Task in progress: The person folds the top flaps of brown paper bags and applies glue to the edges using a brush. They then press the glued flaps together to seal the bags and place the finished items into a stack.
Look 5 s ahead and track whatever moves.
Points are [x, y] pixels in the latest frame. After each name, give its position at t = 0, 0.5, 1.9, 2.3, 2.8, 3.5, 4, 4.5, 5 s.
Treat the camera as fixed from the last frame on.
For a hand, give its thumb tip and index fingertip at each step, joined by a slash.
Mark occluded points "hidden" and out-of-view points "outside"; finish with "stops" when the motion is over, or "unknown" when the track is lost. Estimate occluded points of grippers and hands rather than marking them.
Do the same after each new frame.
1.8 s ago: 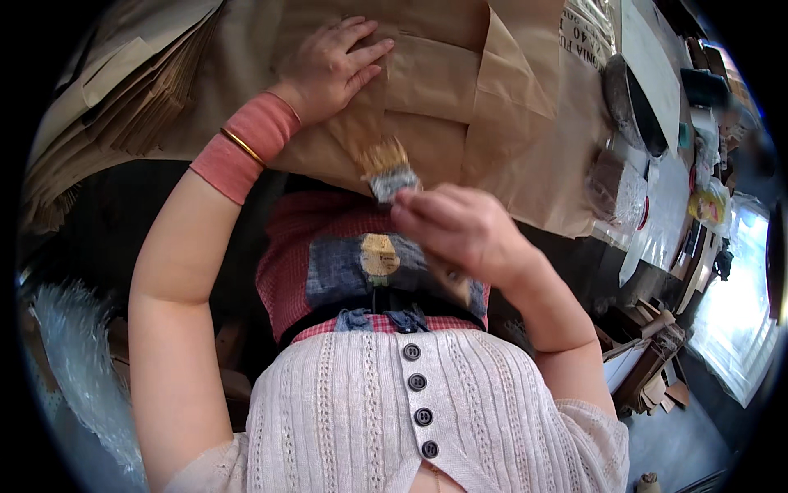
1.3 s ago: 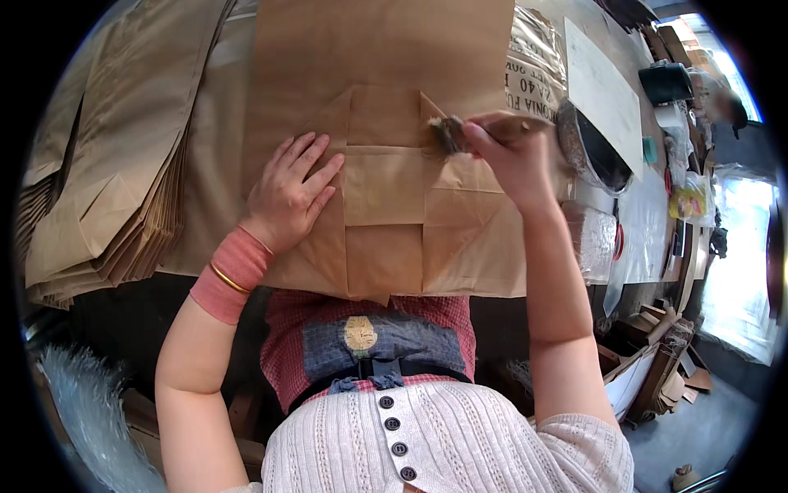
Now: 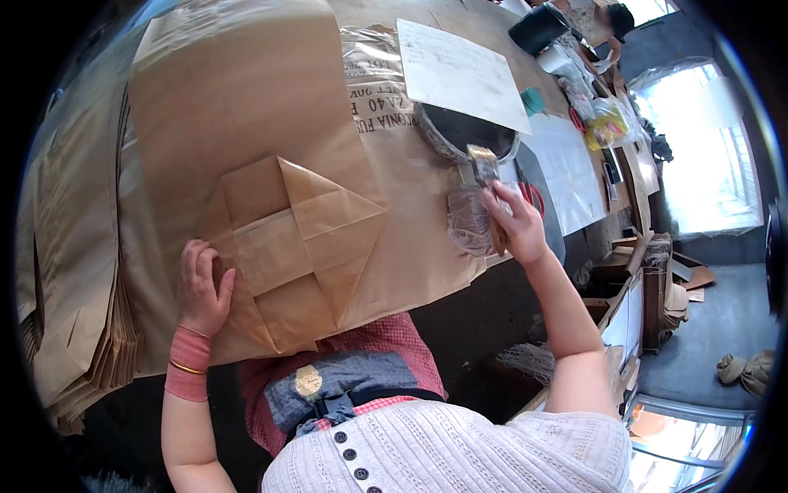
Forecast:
brown paper bag: [252, 160] [247, 182] [257, 208] [251, 186] [243, 183] [46, 263] [71, 252] [64, 225] [64, 225]
left hand: [229, 269]/[215, 253] [200, 252]/[201, 244] [234, 263]/[216, 274] [253, 273]/[231, 245] [283, 276]/[271, 234] [54, 363]/[49, 337] [117, 401]/[73, 347] [140, 386]/[110, 370] [186, 346]/[161, 319]
right hand: [500, 207]/[489, 187] [340, 202]/[332, 194] [320, 236]/[341, 234] [305, 248]/[310, 222] [347, 229]/[354, 184] [301, 284]/[289, 275] [118, 282]/[143, 266] [188, 142]/[183, 135] [280, 37]/[264, 27]

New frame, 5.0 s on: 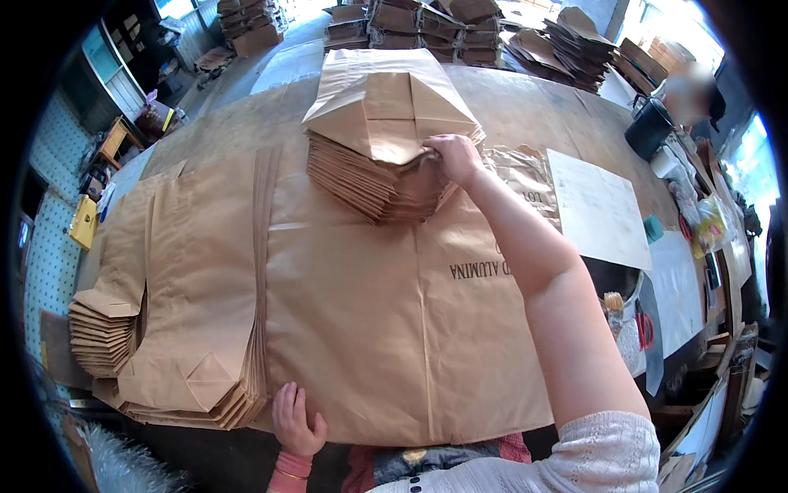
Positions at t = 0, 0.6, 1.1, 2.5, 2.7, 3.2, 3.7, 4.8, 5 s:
brown paper bag: [388, 101] [410, 285] [417, 300] [419, 323] [421, 324] [422, 325] [416, 326] [422, 350] [424, 351]
bunch of brown paper bags: [388, 123] [411, 302] [441, 438] stops
left hand: [316, 416]/[299, 391] [296, 373]/[280, 346] [352, 375]/[337, 349] [366, 368]/[371, 332] [401, 354]/[385, 334] [379, 369]/[372, 342] [368, 350]/[374, 340] [414, 399]/[409, 401] [423, 430]/[419, 430]
right hand: [434, 152]/[417, 138] [505, 390]/[503, 358] [501, 355]/[514, 323] [491, 338]/[488, 326] [479, 341]/[476, 329] [416, 384]/[418, 379] [391, 397]/[395, 393] [455, 430]/[453, 403] [485, 421]/[477, 401]

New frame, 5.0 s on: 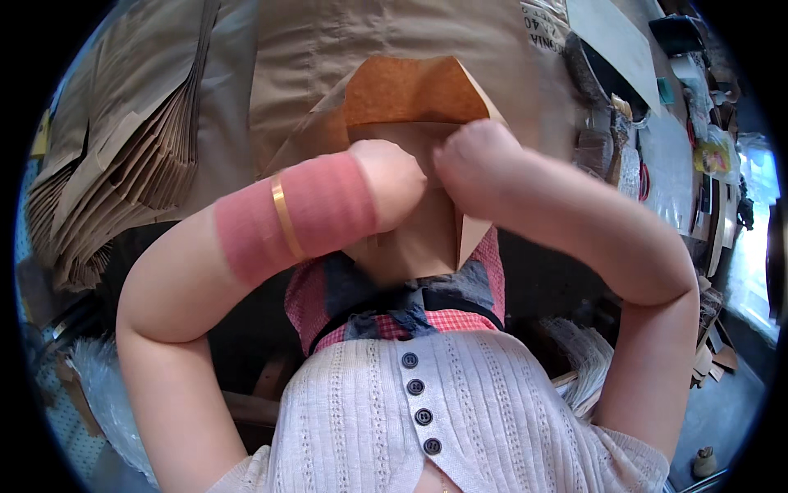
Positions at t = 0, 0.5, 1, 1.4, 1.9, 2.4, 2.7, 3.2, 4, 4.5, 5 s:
wooden-handled glue brush: [618, 145] [618, 145] [618, 145] [617, 148] [639, 102] [663, 122] [669, 122] [392, 134] [418, 147] [486, 137] [498, 149]
brown paper bag: [394, 86] [388, 64] [395, 61] [408, 43] [408, 37] [425, 31] [402, 43] [384, 53] [383, 60] [381, 61] [381, 69]
left hand: [382, 193]/[377, 197] [307, 151]/[325, 109] [328, 152]/[331, 127] [329, 176]/[336, 135] [312, 186]/[312, 137] [337, 187]/[335, 83] [352, 189]/[342, 70] [364, 190]/[349, 69] [325, 188]/[321, 151] [334, 133]/[328, 126] [342, 109]/[330, 108]
right hand: [465, 196]/[456, 172] [501, 146]/[481, 111] [465, 132]/[476, 128] [617, 178]/[611, 153] [633, 90]/[631, 98] [671, 120]/[664, 113] [694, 126]/[683, 114] [376, 127]/[377, 133] [425, 151]/[409, 128] [486, 127]/[482, 123] [478, 137]/[479, 137]

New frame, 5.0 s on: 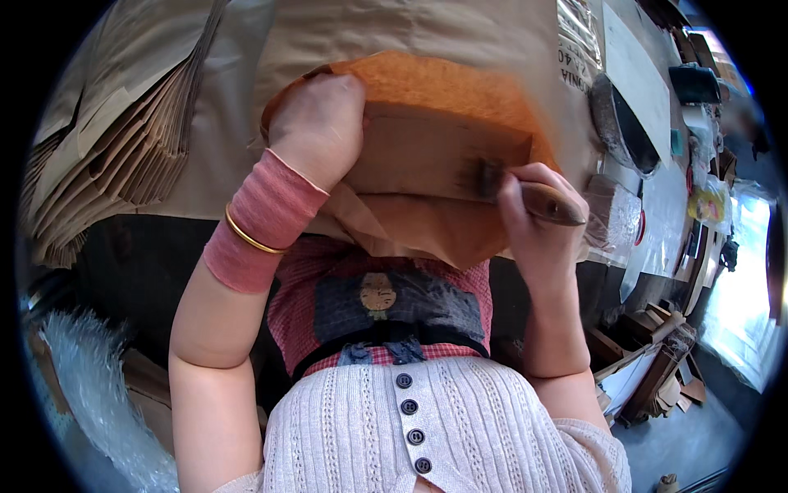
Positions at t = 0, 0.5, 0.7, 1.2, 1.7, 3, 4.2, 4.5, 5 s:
wooden-handled glue brush: [520, 192] [508, 88] [499, 103] [487, 114] [499, 236] [435, 281] [480, 56] [440, 31] [632, 203]
brown paper bag: [406, 80] [421, 82] [412, 87] [404, 91] hidden [409, 98] [419, 50] [416, 51] [428, 45]
left hand: [356, 118]/[342, 114] [383, 129]/[382, 132] [344, 131]/[330, 81] [356, 195]/[362, 124] unknown
right hand: [502, 178]/[504, 178] [553, 123]/[533, 95] [538, 120]/[512, 90] [523, 114]/[498, 93] [506, 239]/[496, 220] [440, 290]/[430, 271] [463, 42]/[460, 42] [426, 27]/[433, 30] [632, 226]/[633, 208]

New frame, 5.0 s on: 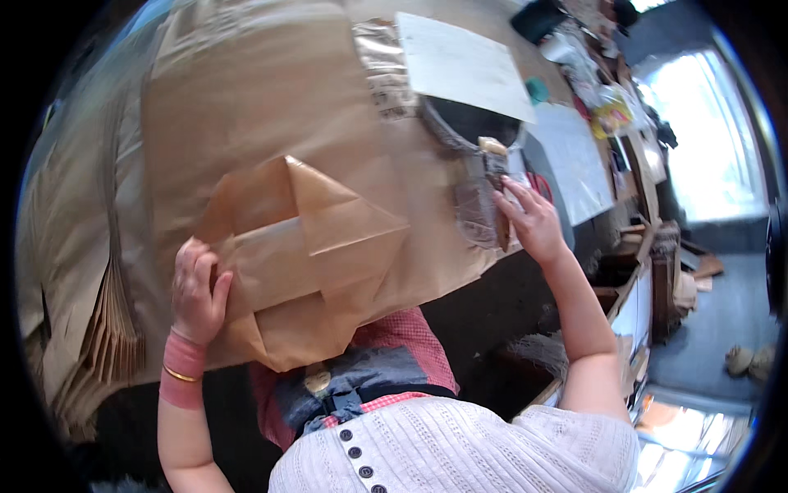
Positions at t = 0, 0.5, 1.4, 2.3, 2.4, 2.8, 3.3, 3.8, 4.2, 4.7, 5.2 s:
brown paper bag: [265, 166] [270, 188] [272, 206] [269, 188] [266, 187] [268, 179] [88, 177] [70, 243] stops
brown paper bag: hidden hidden hidden [285, 326] [285, 326] [285, 326] [285, 326] [285, 326] [250, 183] [263, 195] [254, 197]
left hand: [225, 270]/[215, 261] [203, 255]/[202, 248] [237, 344]/[233, 328] [243, 262]/[219, 244] [262, 297]/[256, 244] [266, 291]/[238, 235] [78, 279]/[72, 259] [69, 369]/[60, 338] [229, 227]/[210, 195] [214, 266]/[211, 243] [230, 282]/[196, 224]
right hand: [513, 205]/[503, 190] [362, 212]/[345, 198] [366, 302]/[363, 287] [317, 238]/[333, 214] [289, 284]/[278, 235] [331, 255]/[342, 193] [329, 244]/[307, 228] [334, 257]/[317, 244] [334, 200]/[337, 170] [362, 225]/[337, 199] [343, 234]/[333, 196]

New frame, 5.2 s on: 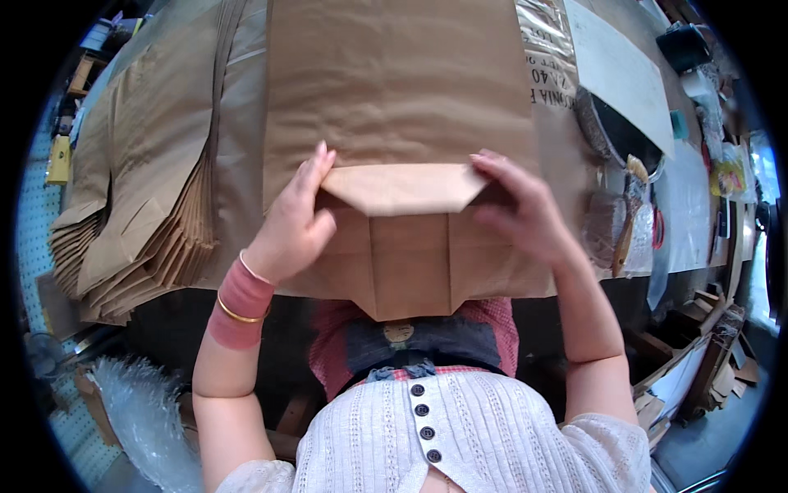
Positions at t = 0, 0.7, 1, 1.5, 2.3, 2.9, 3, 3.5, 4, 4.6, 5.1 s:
wooden-handled glue brush: [630, 207] [630, 207] [630, 207] [630, 207] [630, 207] [630, 207] [630, 207] [633, 212] [652, 151] [679, 155] [397, 189]
brown paper bag: [400, 136] [424, 137] [394, 138] [401, 155] [395, 145] [394, 146] [393, 145] [414, 122] [428, 107] [423, 102] [377, 140]
left hand: [343, 214]/[319, 145] [336, 172]/[349, 151] [352, 119]/[370, 105] [354, 105]/[358, 94] [330, 241]/[338, 199] [323, 237]/[356, 191] [321, 240]/[354, 189] [324, 242]/[342, 194] [325, 254]/[331, 190] [349, 272]/[342, 161] [362, 267]/[338, 151]
right hand: [481, 203]/[482, 160] [370, 181]/[379, 175] [348, 212]/[354, 212] [459, 239]/[454, 222] [507, 213]/[488, 159] [494, 255]/[476, 240] [483, 226]/[487, 221] [627, 235]/[620, 211] [643, 143]/[642, 151] [692, 149]/[684, 144] [371, 180]/[372, 183]

